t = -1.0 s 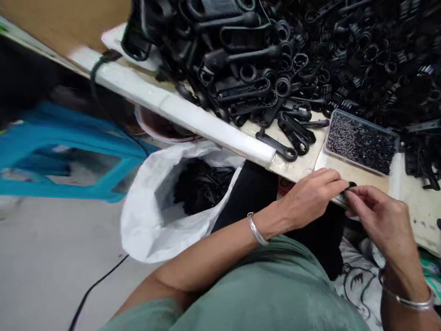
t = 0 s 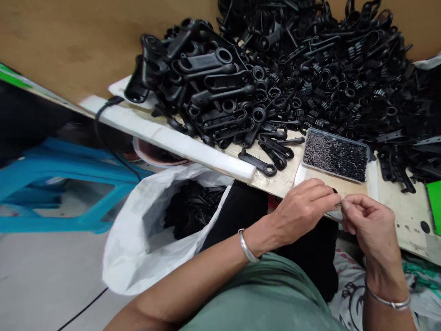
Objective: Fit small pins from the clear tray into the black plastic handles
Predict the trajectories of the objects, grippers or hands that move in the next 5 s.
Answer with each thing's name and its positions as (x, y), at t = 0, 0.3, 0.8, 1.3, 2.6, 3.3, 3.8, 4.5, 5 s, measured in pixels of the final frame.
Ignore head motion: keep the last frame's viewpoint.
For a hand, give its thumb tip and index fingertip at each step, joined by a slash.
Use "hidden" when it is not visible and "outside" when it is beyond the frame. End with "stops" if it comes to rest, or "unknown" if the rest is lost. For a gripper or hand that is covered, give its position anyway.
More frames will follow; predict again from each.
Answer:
small metal pin: hidden hidden hidden (359, 188) (342, 204) (356, 211) (341, 209) stops
left hand: (337, 204)/(338, 201) (326, 193)/(336, 199) (324, 196)/(328, 202) (338, 200)/(343, 198) (341, 207)/(345, 205) (343, 209)/(343, 205) (356, 216)/(346, 210) (349, 215)/(345, 208) (338, 212)/(345, 210)
right hand: (339, 199)/(341, 206) (348, 183)/(346, 180) (347, 164)/(343, 163) (358, 192)/(359, 187) (344, 210)/(346, 205) (354, 214)/(358, 210) (340, 215)/(347, 209) (338, 212)/(341, 208) (342, 211)/(339, 213)

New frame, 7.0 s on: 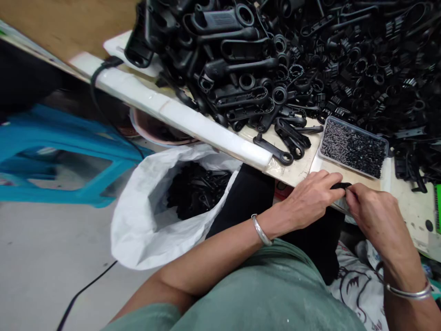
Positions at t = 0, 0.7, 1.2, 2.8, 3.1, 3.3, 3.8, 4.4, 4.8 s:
black plastic handle: (339, 187) (346, 190) (355, 196) hidden hidden (433, 168) outside hidden hidden
left hand: (329, 193)/(338, 196) (337, 196)/(335, 198) (330, 196)/(351, 197) (298, 159)/(299, 156) (298, 161)/(304, 153) (300, 161)/(307, 153) (302, 158)/(307, 151) (298, 161)/(302, 154) (295, 158)/(297, 159)
right hand: (349, 192)/(349, 202) (364, 195)/(360, 199) (365, 203)/(359, 187) (416, 169)/(419, 164) unknown

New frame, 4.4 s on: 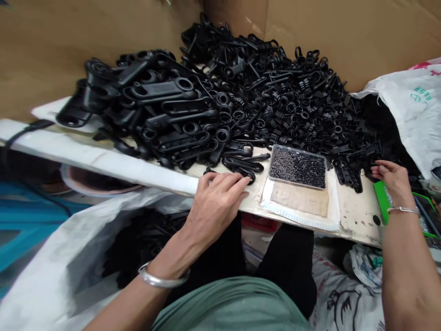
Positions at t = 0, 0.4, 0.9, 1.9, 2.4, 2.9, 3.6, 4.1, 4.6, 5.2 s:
black plastic handle: hidden hidden (280, 196) (290, 206) (288, 203) (285, 201) (286, 202) (271, 202) (278, 198) (276, 200)
left hand: (245, 187)/(249, 180) (238, 185)/(244, 185) (285, 234)/(283, 232) (278, 220)/(279, 222) (276, 206)/(282, 197) unknown
right hand: (376, 160)/(374, 161) (363, 176)/(363, 173) (303, 182)/(299, 178) (302, 208)/(297, 204) (305, 211)/(300, 202) (294, 223)/(290, 215) (286, 215)/(284, 204) (277, 207)/(277, 212) (307, 176)/(303, 174) (307, 174)/(303, 174)

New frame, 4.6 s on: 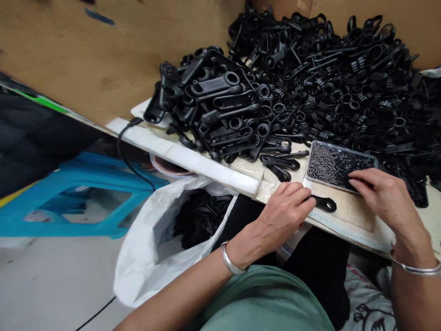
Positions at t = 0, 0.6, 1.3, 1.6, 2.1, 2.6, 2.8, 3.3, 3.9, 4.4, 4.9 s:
small metal pin: hidden hidden (356, 186) (355, 185) (344, 174) (340, 172) (340, 173) (345, 190) (353, 205) (351, 208) (348, 209)
left hand: (308, 203)/(309, 207) (326, 166)/(324, 176) (332, 168)/(334, 173) (333, 171)/(331, 166) (348, 170)/(335, 171) (340, 173)/(340, 173) (349, 172)/(335, 176) (353, 193)/(345, 186) (360, 214)/(353, 204) (358, 215)/(354, 208) (350, 212)/(353, 211)
right hand: (352, 179)/(347, 176) (352, 176)/(346, 175) (357, 186)/(356, 180) (355, 186)/(354, 182) (343, 175)/(340, 171) (338, 173)/(337, 173) (343, 173)/(338, 171) (358, 194)/(357, 186) (358, 212)/(363, 204) (348, 209)/(357, 202) (348, 214)/(350, 206)

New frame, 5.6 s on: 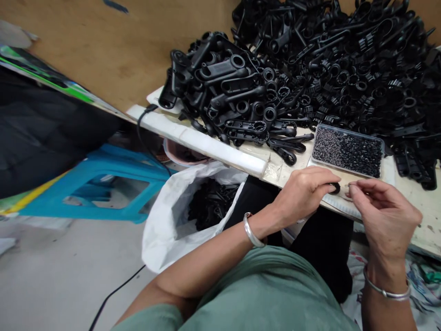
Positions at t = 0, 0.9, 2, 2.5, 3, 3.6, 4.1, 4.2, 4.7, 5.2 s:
black plastic handle: (332, 188) (330, 190) (337, 186) (338, 184) (337, 189) (334, 188) (333, 186) (332, 185) (331, 187) (324, 194)
small metal pin: (348, 186) (342, 192) (349, 199) (350, 199) (353, 200) (337, 191) hidden hidden hidden hidden
left hand: (335, 185)/(342, 185) (325, 195)/(327, 190) (338, 190)/(336, 193) (339, 190)/(335, 195) (334, 190)/(338, 184) (325, 193)/(334, 188) (325, 193)/(334, 188) (325, 192)/(334, 188) (326, 193)/(334, 190) (321, 191)/(329, 193)
right hand: (351, 185)/(355, 182) (345, 195)/(344, 192) (354, 201)/(355, 198) (355, 202)/(357, 200) (358, 203)/(361, 201) (341, 194)/(339, 193) (335, 196)/(328, 194) (337, 196)/(331, 192) (338, 189)/(337, 187) (341, 192)/(332, 198)

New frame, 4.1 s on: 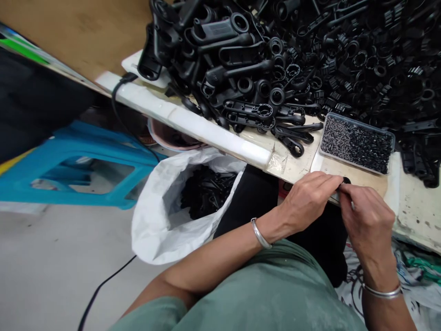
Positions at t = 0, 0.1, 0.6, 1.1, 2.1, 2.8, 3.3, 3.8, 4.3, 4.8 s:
black plastic handle: (343, 182) (343, 182) (342, 183) (334, 190) (349, 198) outside outside hidden hidden hidden
black plastic handle: (289, 142) (289, 142) (289, 142) (289, 142) (289, 142) (289, 142) (296, 145) (304, 137) (346, 180) (345, 183)
left hand: (332, 188)/(342, 184) (333, 188)/(342, 184) (334, 189)/(341, 186) (329, 187)/(337, 189) (347, 206)/(354, 201) (307, 162)/(318, 155) (296, 143)/(298, 149) (303, 133)/(308, 133) (340, 186)/(339, 177) (332, 185)/(332, 185)
right hand: (343, 193)/(335, 190) (345, 192)/(338, 188) (346, 185)/(345, 182) (349, 189)/(339, 194) (352, 198)/(361, 187) outside outside unknown

